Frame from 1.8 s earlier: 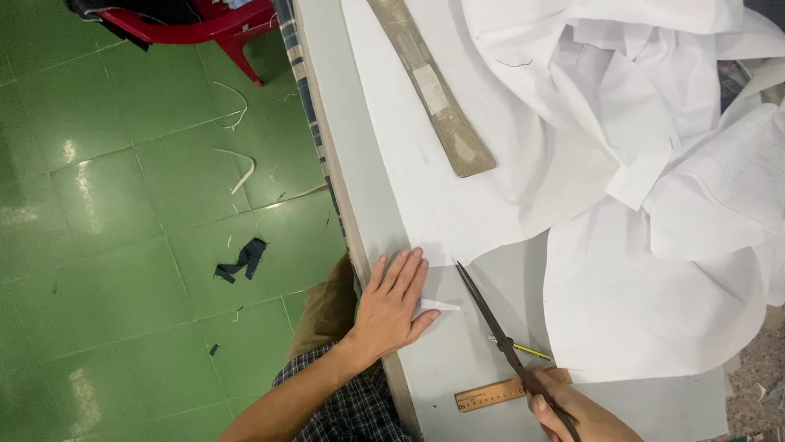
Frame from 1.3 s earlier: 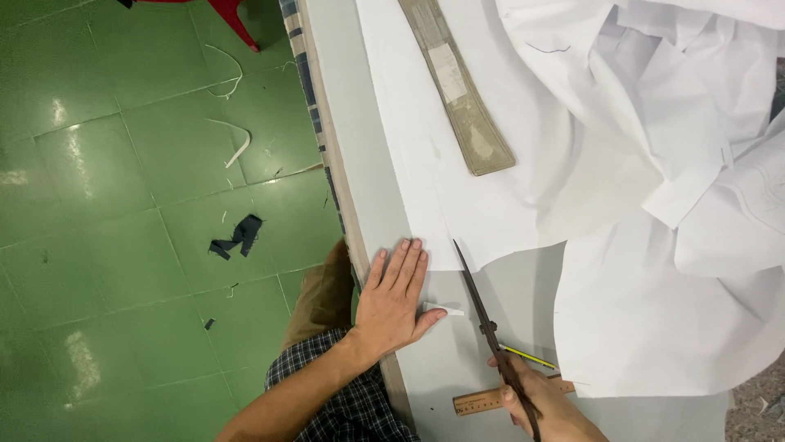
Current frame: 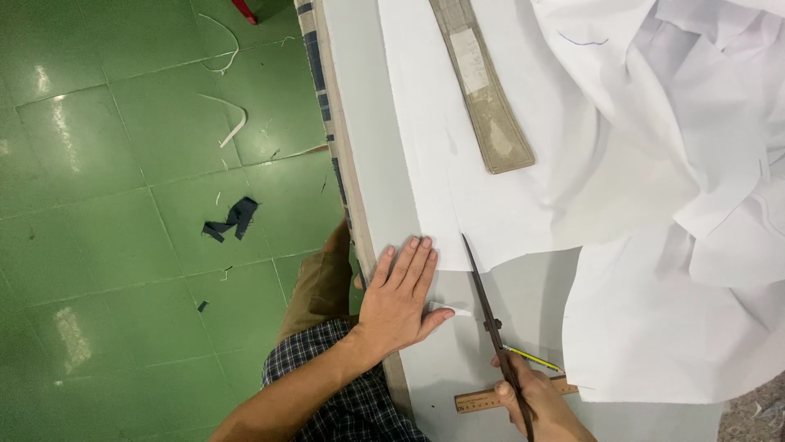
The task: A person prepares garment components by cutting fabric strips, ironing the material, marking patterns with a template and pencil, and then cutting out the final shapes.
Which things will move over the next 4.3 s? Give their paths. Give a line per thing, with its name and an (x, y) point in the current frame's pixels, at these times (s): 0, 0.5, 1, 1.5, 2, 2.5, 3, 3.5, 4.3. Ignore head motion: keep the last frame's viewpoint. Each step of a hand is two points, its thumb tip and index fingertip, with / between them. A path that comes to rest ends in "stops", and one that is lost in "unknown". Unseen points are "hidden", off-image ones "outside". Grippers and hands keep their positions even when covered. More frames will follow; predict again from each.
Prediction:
large dark tailor's scissors: (492, 325) (498, 327) (481, 295) (480, 291) (480, 295) (491, 263) (534, 249) (481, 287) (490, 306)
long flat grey-beige weight bar: (467, 54) (467, 54) (467, 54) (467, 54) (467, 54) (467, 54) (487, 8) stops
left hand: (455, 313)/(436, 251) (454, 299)/(432, 234) (452, 290)/(430, 222) (453, 289)/(431, 220) (452, 284)/(430, 220) (439, 283)/(443, 274) (427, 251)/(433, 257) (430, 156)/(421, 130) (456, 193)/(451, 140)
right hand: (501, 380)/(491, 360) (515, 384)/(493, 370) (486, 346)/(477, 337) (488, 340)/(477, 331) (487, 347)/(479, 341) (508, 320)/(487, 315) (537, 307)/(515, 299) (486, 343)/(481, 331) (501, 358)/(492, 345)

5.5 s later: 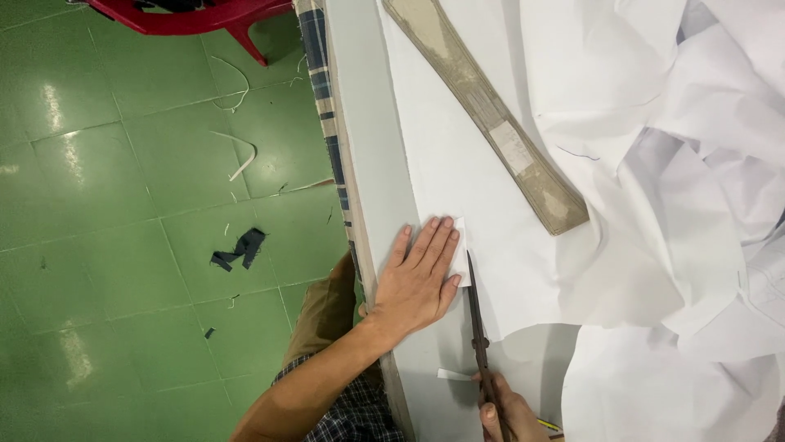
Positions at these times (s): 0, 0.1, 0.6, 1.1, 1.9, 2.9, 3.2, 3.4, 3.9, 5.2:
large dark tailor's scissors: (480, 344) (479, 343) (478, 344) (478, 346) (474, 312) (465, 389) (375, 365) (328, 329) (363, 315) (352, 280)
left hand: (460, 278)/(457, 231) (461, 278)/(457, 231) (461, 277)/(457, 230) (460, 277)/(458, 230) (461, 278)/(457, 230) (455, 288)/(456, 235) (433, 288)/(477, 264) (421, 290)/(466, 270) (419, 291)/(466, 273) (415, 199)/(455, 163)
right hand: (486, 405)/(469, 380) (484, 402)/(468, 381) (480, 400)/(467, 383) (482, 403)/(468, 386) (475, 362)/(461, 352) outside/(433, 419) (339, 413)/(325, 372) (288, 378)/(281, 330) (348, 372)/(324, 305) (316, 308)/(297, 285)

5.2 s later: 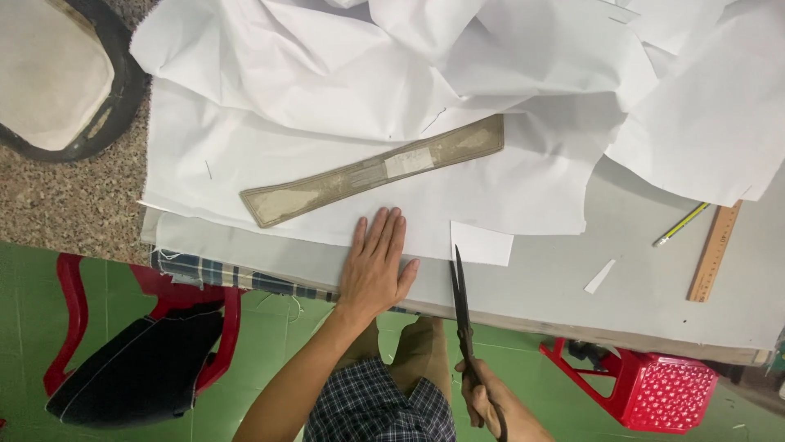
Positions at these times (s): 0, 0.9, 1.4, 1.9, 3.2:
large dark tailor's scissors: (465, 333) (454, 312) (468, 363) (524, 360) outside
small rectangular white fabric piece: (481, 244) (481, 244) (481, 244) (483, 249) (647, 275)
left hand: (419, 261)/(403, 217) (415, 259)/(399, 217) (413, 258)/(401, 216) (439, 261)/(450, 285) (738, 391)/(718, 401)
right hand: (470, 381)/(449, 374) (447, 359)/(441, 353) (470, 409)/(455, 401) (528, 422)/(519, 411) outside

